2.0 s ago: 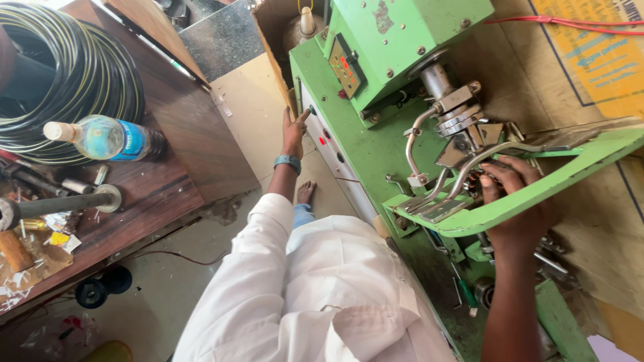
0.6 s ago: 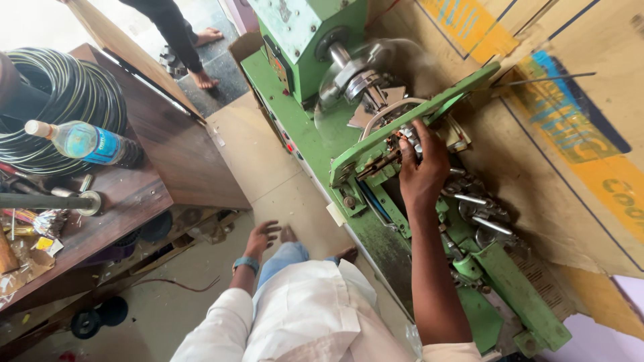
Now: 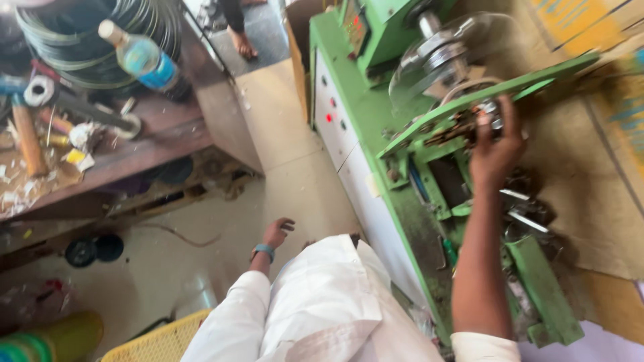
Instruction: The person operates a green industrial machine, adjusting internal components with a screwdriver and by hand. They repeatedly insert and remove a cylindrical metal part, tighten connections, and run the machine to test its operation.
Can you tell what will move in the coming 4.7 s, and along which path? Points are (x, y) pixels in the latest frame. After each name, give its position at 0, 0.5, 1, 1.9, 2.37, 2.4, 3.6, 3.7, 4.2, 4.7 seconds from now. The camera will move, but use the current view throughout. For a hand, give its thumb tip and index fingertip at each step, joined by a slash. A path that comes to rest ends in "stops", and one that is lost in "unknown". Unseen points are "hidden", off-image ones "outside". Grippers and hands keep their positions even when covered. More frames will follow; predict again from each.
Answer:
left hand: (285, 230)/(301, 214) (299, 263)/(313, 257) (320, 265)/(330, 258) (310, 276)/(316, 269) (331, 274)/(335, 270) (331, 274)/(335, 271) (335, 285)/(338, 282) (336, 282)/(340, 278) (338, 277)/(344, 275) (333, 259)/(339, 258)
right hand: (484, 114)/(503, 97) (491, 305)/(485, 300) (467, 305)/(462, 302) (451, 293)/(453, 300) (457, 294)/(455, 295) (457, 294)/(455, 295) (454, 292)/(454, 295) (454, 292)/(454, 295) (457, 294)/(456, 297) (463, 297)/(461, 296)

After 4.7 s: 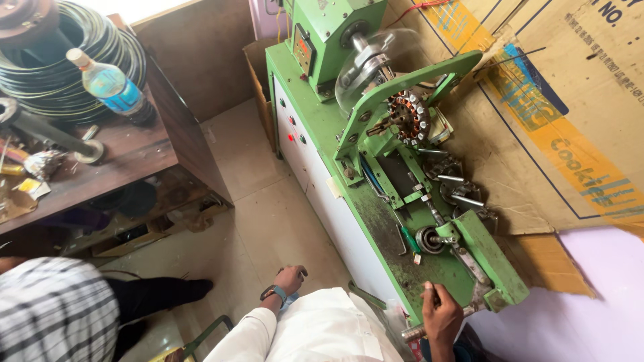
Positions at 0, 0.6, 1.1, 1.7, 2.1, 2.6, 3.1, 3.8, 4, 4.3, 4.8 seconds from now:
round stator with copper windings: (409, 118) (409, 118) (409, 118) (406, 113) (412, 110) (410, 111) (404, 108) (409, 132) (405, 117) (406, 120) (403, 109)
left hand: (304, 271)/(310, 271) (286, 260)/(291, 257) (270, 238)/(278, 236) (268, 206)/(276, 205) (267, 199)/(274, 197) (288, 177)/(292, 178) (274, 173)/(283, 170) (284, 166)/(288, 165) (276, 164)/(282, 161) (266, 136)/(271, 134) (259, 59)/(265, 58)
right hand: (428, 284)/(427, 285) (441, 287)/(435, 286) (454, 181)/(444, 181) (439, 112)/(428, 111) (435, 115)/(423, 110) (437, 116)/(422, 119) (434, 127)/(418, 131) (449, 156)/(454, 161) (450, 146)/(449, 146) (456, 164)/(459, 169) unknown

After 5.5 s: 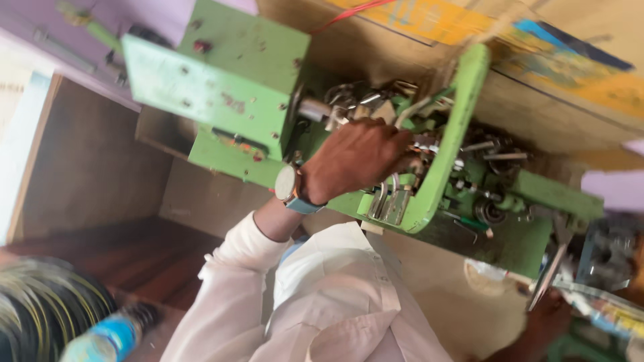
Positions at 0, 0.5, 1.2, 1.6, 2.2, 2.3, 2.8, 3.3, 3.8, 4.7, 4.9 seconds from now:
round stator with copper windings: (428, 151) (428, 151) (428, 151) (438, 146) (438, 145) (439, 144) (440, 145) (434, 145) (430, 142) stops
curved steel winding arm: (331, 150) (332, 148) (334, 150) (347, 154) (344, 160) (343, 160) stops
left hand: (409, 162)/(403, 144) (383, 223)/(382, 196) (390, 216)/(390, 195) (385, 208)/(389, 195) (383, 200)/(384, 189) (379, 200)/(375, 187) (412, 159)/(413, 140) (420, 152)/(406, 126) (369, 157)/(372, 141) (390, 218)/(395, 198) (385, 212)/(391, 195)
right hand: (558, 290)/(552, 293) (592, 224)/(596, 231) (474, 139)/(475, 121) (445, 145)/(458, 121) (449, 147)/(462, 122) (449, 148)/(463, 122) (453, 145)/(468, 116) (444, 147)/(462, 119) (436, 144)/(447, 124) (434, 143)/(442, 125) (431, 143)/(443, 125)

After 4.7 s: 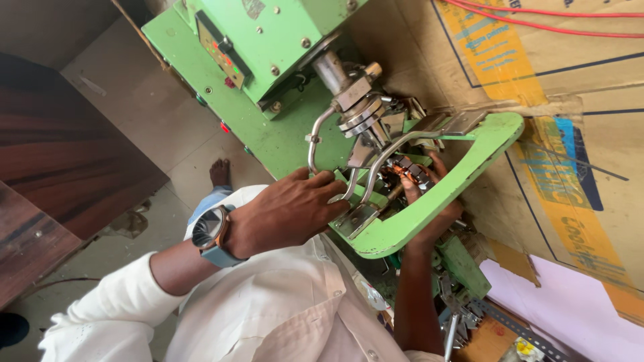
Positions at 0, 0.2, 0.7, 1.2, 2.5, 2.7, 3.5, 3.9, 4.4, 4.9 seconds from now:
green-handled screwdriver: (390, 263) (390, 263) (390, 263) hidden hidden hidden hidden hidden hidden (481, 242)
left hand: (327, 224)/(341, 207) (325, 215)/(339, 203) (313, 206)/(335, 199) (317, 197)/(333, 188) (306, 201)/(339, 181) (310, 201)/(334, 189) (335, 185)/(355, 167) (388, 160)/(425, 160) (394, 170)/(418, 165) (326, 189)/(357, 177)
right hand: (403, 176)/(419, 164) (401, 175)/(419, 165) (402, 171)/(423, 161) (521, 336)/(502, 333) (412, 218)/(433, 205) (398, 181)/(412, 170) (432, 265)/(433, 261) (380, 267)/(395, 260) (392, 269)/(405, 267) (492, 262)/(513, 247)

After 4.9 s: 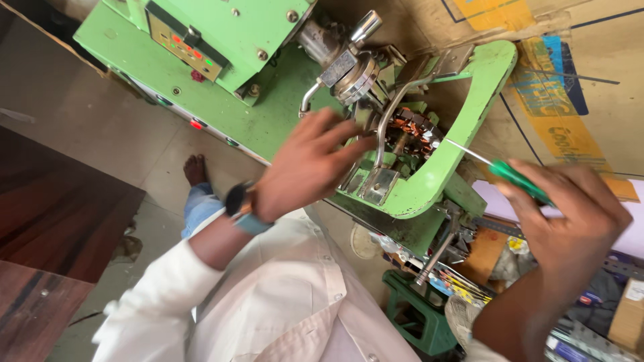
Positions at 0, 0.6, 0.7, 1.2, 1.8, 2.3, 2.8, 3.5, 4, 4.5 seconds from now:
green-handled screwdriver: (500, 169) (459, 137) (461, 137) (458, 137) (455, 135) (453, 134) (449, 133) (453, 135) (455, 131) (463, 124)
left hand: (340, 159)/(369, 139) (243, 176)/(250, 165) (245, 174)/(253, 161) (232, 175)/(241, 162) (228, 174)/(235, 163) (227, 172)/(232, 162) (231, 175)/(239, 163) (232, 174)/(238, 163) (229, 175)/(236, 161) (225, 174)/(234, 160)
right hand: (511, 183)/(528, 165) (456, 138)/(471, 135) (456, 138)/(473, 137) (454, 137)/(469, 138) (450, 135)/(466, 134) (449, 135)/(466, 135) (448, 137)/(464, 131) (454, 132)/(466, 138) (454, 127)/(469, 128) (460, 127)/(470, 117)

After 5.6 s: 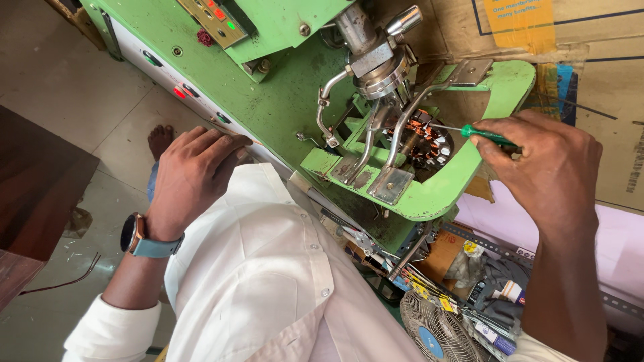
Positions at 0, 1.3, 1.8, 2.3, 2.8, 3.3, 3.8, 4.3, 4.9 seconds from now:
green-handled screwdriver: (473, 132) (466, 145) (460, 144) (466, 144) (462, 144) (477, 141) (484, 123) (476, 97) (467, 83)
left hand: (239, 155)/(244, 141) (244, 155)/(244, 141) (246, 155)/(247, 141) (240, 156)/(240, 144) (243, 155)/(244, 144) (246, 157)/(246, 146) (266, 166)/(260, 153) (264, 182)/(252, 167) (256, 169)/(251, 160)
right hand: (475, 135)/(480, 125) (464, 146)/(478, 146) (456, 147)/(471, 145) (464, 144)/(480, 147) (460, 149)/(480, 151) (476, 147)/(493, 145) (484, 133)/(488, 116) (478, 99)/(480, 87) (468, 86)/(465, 72)

